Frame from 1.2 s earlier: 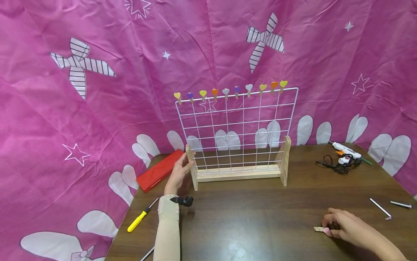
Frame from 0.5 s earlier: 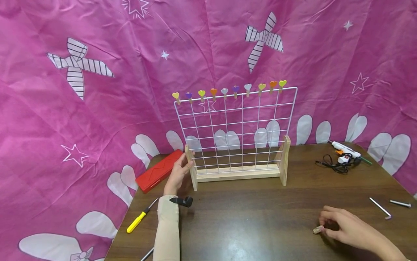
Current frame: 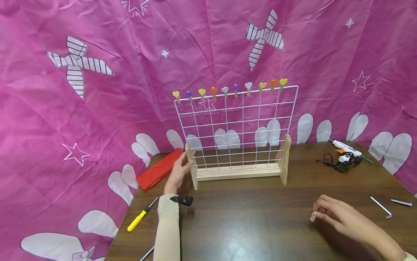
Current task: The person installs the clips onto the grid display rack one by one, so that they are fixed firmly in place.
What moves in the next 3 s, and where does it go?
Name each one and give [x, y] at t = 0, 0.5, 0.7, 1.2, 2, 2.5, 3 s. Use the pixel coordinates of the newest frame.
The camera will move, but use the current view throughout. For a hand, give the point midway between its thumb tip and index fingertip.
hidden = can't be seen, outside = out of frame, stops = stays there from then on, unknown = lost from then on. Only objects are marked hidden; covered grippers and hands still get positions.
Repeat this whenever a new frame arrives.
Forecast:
wooden clip with pink heart: [313, 216] [313, 200] [310, 189] [306, 137] [298, 82] [294, 83] [294, 84]
right hand: [313, 216] [314, 199] [314, 188] [311, 136] [302, 78] [296, 79] [294, 80]

